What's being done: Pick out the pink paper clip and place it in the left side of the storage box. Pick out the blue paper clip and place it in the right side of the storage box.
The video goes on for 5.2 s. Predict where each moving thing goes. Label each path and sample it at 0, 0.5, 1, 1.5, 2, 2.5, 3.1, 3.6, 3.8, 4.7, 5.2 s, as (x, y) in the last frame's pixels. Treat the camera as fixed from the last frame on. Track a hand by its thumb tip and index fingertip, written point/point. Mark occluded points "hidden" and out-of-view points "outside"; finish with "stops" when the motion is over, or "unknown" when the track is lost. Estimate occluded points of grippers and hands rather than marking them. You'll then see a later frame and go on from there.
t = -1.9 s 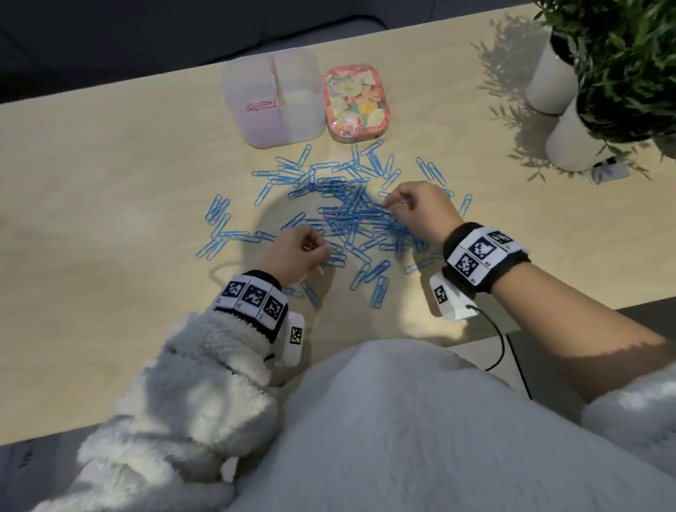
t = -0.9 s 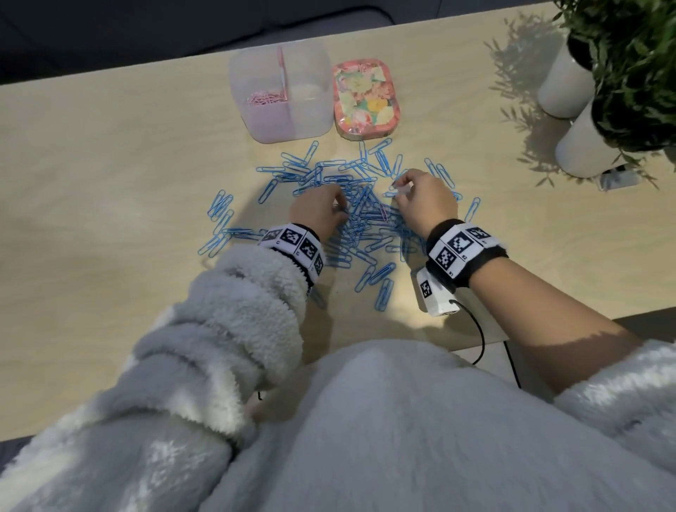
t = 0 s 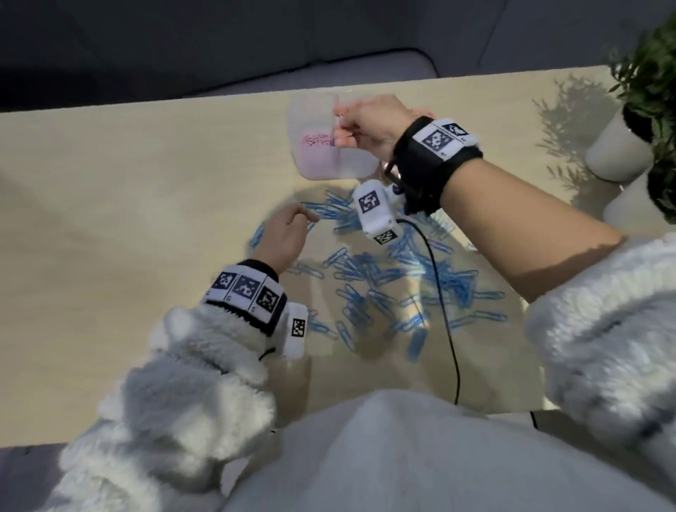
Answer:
bunch of blue paper clips: hidden hidden hidden hidden hidden hidden hidden hidden (376, 243) (369, 105) hidden
bunch of blue paper clips: hidden hidden hidden hidden hidden hidden hidden hidden (345, 240) (333, 185) (364, 133)
left hand: (301, 220)/(320, 223) (311, 98)/(324, 112) (381, 216)/(386, 214) (401, 300)/(403, 289) (385, 295)/(380, 268) (364, 253)/(367, 231) (353, 211)/(345, 183) (342, 245)/(344, 207) (348, 248)/(351, 229) (331, 188)/(334, 184) (355, 116)/(350, 128)
right hand: (346, 130)/(341, 118) (386, 126)/(380, 121) (446, 294)/(462, 277) (496, 267)/(491, 262) (430, 229)/(411, 228) (412, 220)/(400, 218) (426, 199)/(415, 193) (387, 225)/(409, 221) (366, 261)/(372, 232) (362, 98)/(367, 89) (391, 111)/(385, 124)

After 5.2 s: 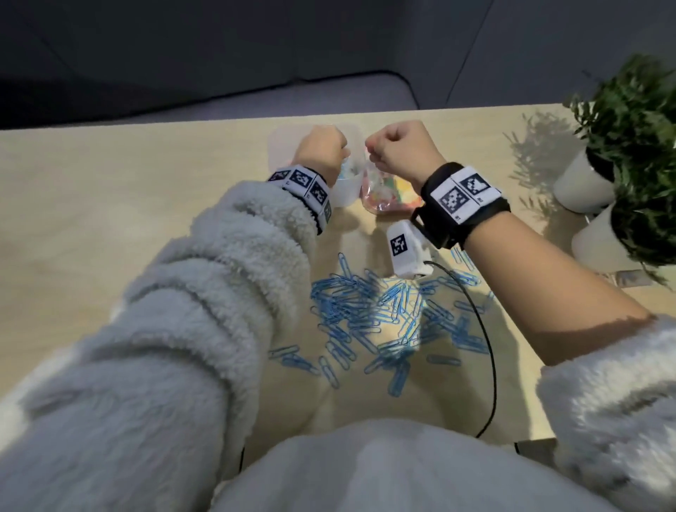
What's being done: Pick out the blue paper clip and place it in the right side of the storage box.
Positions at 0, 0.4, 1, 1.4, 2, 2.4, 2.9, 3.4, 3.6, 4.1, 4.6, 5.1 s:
bunch of blue paper clips: hidden hidden (267, 302) (299, 312) (344, 144) hidden hidden hidden hidden hidden hidden hidden
bunch of blue paper clips: hidden hidden (254, 306) (287, 314) (320, 233) (345, 173) hidden hidden hidden hidden hidden hidden
bunch of blue paper clips: hidden hidden hidden hidden hidden hidden hidden (326, 286) (321, 293) (315, 301) (320, 297) (348, 140)
bunch of blue paper clips: hidden hidden (246, 276) (246, 276) (246, 276) (251, 281) (258, 287) (264, 293) (284, 304) (294, 313) (301, 306) (302, 293)
left hand: (337, 150)/(332, 162) (236, 254)/(232, 241) (248, 313)/(256, 295) (278, 318)/(282, 310) (281, 305)/(286, 301) (330, 180)/(337, 171) (304, 199)/(318, 195) (246, 300)/(255, 282) (266, 310)/(277, 284) (282, 315)/(289, 307) (291, 301)/(292, 296) (291, 292)/(296, 288)
right hand: (372, 147)/(366, 160) (345, 230)/(335, 233) (271, 295)/(267, 291) (314, 302)/(306, 305) (349, 164)/(357, 158) (357, 152)/(352, 157) (387, 236)/(373, 236) (314, 299)/(333, 279) (318, 300)/(319, 279) (317, 301)/(312, 289) (332, 293)/(324, 289) (345, 144)/(352, 141)

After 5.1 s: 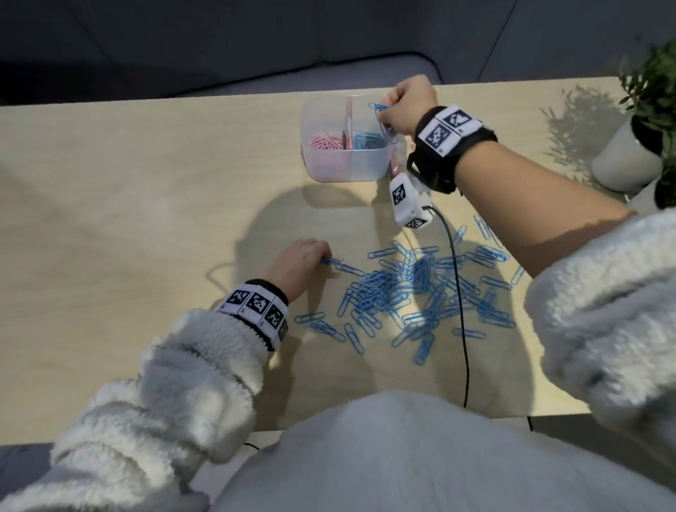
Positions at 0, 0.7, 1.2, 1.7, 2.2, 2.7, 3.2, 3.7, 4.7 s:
bunch of blue paper clips: hidden hidden hidden hidden (417, 264) (427, 193) (376, 130) hidden hidden
bunch of blue paper clips: hidden hidden hidden hidden (401, 262) (376, 252) (368, 217) hidden hidden
left hand: (319, 261)/(324, 258) (372, 129)/(375, 130) (413, 272)/(404, 246) (401, 278)/(403, 238) (398, 263)/(402, 251) (374, 256)/(378, 245) (363, 224)/(368, 211) (365, 123)/(370, 121) (401, 280)/(398, 243)
right hand: (377, 115)/(386, 110) (483, 200)/(470, 204) (442, 240)/(435, 234) (479, 267)/(487, 265) (419, 269)/(420, 260) (421, 198)/(433, 200) (371, 109)/(382, 97) (442, 178)/(431, 175) (471, 345)/(485, 281)

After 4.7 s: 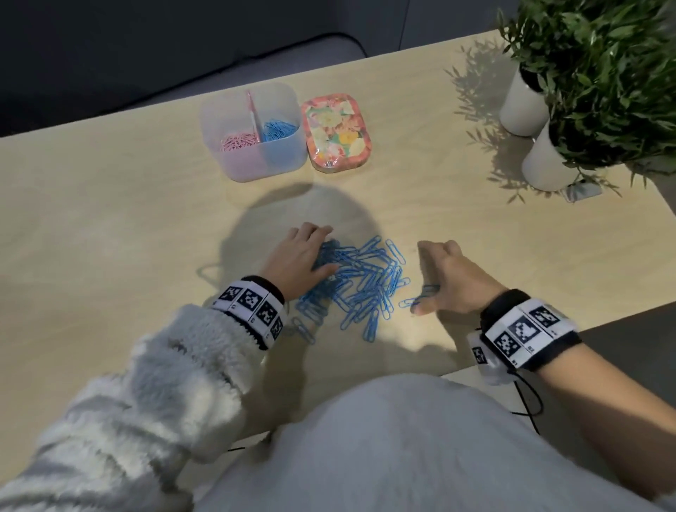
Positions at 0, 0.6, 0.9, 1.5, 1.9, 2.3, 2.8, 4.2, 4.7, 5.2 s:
bunch of blue paper clips: hidden (358, 258) (358, 251) (272, 94) hidden hidden hidden hidden hidden hidden
bunch of blue paper clips: hidden (343, 261) (326, 256) (290, 225) (266, 116) hidden hidden hidden hidden hidden
bunch of blue paper clips: hidden hidden hidden hidden hidden hidden hidden (302, 273) (310, 173) (272, 102)
bunch of blue paper clips: hidden hidden hidden hidden hidden hidden hidden (290, 278) (293, 271) (276, 228)
left hand: (338, 263)/(330, 228) (341, 259)/(341, 249) (321, 250)/(327, 246) (282, 222)/(287, 217) (254, 122)/(258, 120) (276, 135)/(283, 139) (275, 334)/(266, 311) (292, 285)/(287, 272) (291, 279)/(288, 270) (277, 240)/(273, 234)
right hand: (415, 310)/(419, 246) (371, 264)/(370, 260) (364, 254)/(368, 251) (271, 113)/(287, 113) (305, 106)/(302, 118) (372, 227)/(374, 219) (353, 331)/(356, 259) (310, 269)/(299, 263) (307, 188)/(307, 190) (263, 99)/(273, 97)

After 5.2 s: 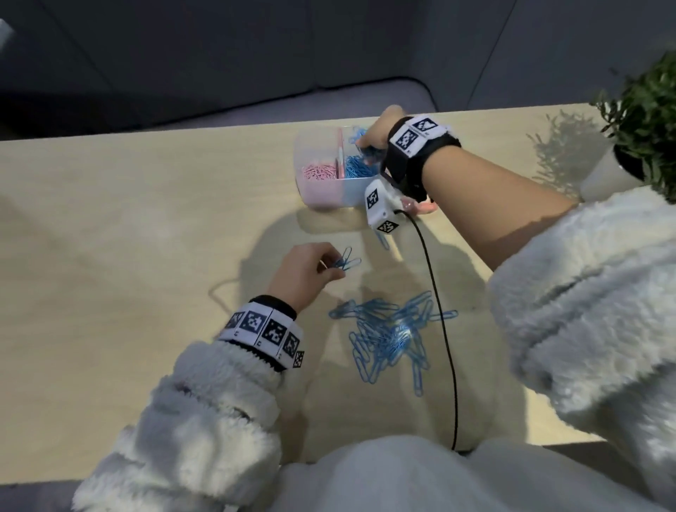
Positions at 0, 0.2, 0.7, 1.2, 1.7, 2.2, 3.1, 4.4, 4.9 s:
bunch of blue paper clips: (344, 261) (343, 200) hidden hidden hidden hidden hidden hidden hidden
bunch of blue paper clips: hidden hidden hidden hidden hidden (393, 319) (403, 262) hidden hidden
bunch of blue paper clips: hidden hidden hidden hidden hidden (373, 325) (370, 309) hidden hidden
left hand: (344, 273)/(340, 266) (343, 217)/(337, 211) (374, 158)/(373, 153) (375, 284)/(376, 273) (381, 362)/(362, 292) (392, 372)/(365, 295) (360, 305)/(361, 299) (355, 160)/(355, 159) (355, 304)/(356, 276)
right hand: (355, 140)/(365, 140) (362, 141)/(362, 138) (416, 220)/(401, 220) (401, 278)/(394, 280) (412, 384)/(414, 300) (388, 350)/(379, 277) (403, 270)/(396, 262) (456, 270)/(440, 269) (404, 251)/(398, 240)

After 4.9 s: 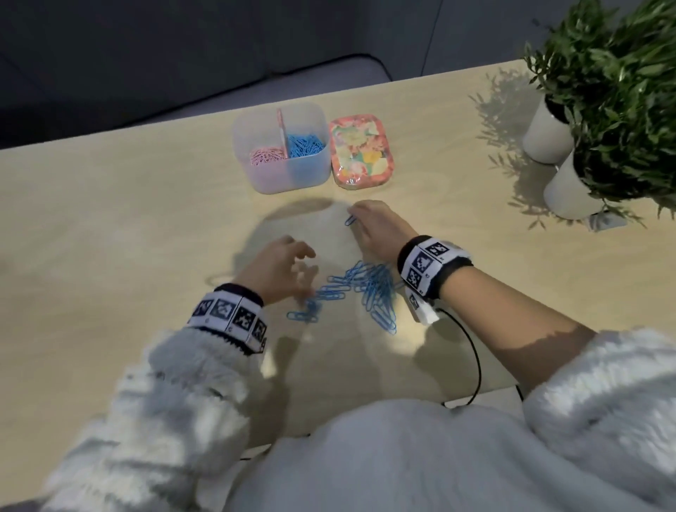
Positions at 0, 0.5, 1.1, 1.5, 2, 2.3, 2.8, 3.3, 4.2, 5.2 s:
bunch of blue paper clips: hidden hidden hidden (345, 284) (357, 208) (301, 120) hidden hidden hidden hidden
bunch of blue paper clips: hidden hidden hidden (335, 287) (321, 277) (312, 261) (304, 145) hidden hidden hidden
bunch of blue paper clips: hidden hidden hidden hidden hidden hidden hidden hidden (369, 277) (384, 311)
bunch of blue paper clips: hidden hidden hidden hidden hidden hidden hidden hidden (343, 282) (352, 293)
left hand: (315, 283)/(314, 255) (331, 322)/(321, 275) (333, 316)/(326, 270) (330, 288)/(329, 280) (318, 282)/(319, 277) (309, 269)/(307, 264) (292, 153)/(288, 145) (307, 240)/(307, 237) (342, 285)/(332, 277) (359, 298)/(349, 288)
right hand: (359, 225)/(353, 215) (390, 314)/(402, 260) (364, 307)/(372, 260) (353, 279)/(345, 277) (358, 220)/(354, 213) (317, 122)/(306, 121) (349, 120)/(333, 119) (399, 287)/(399, 289) (381, 284)/(377, 280) (381, 316)/(393, 317)

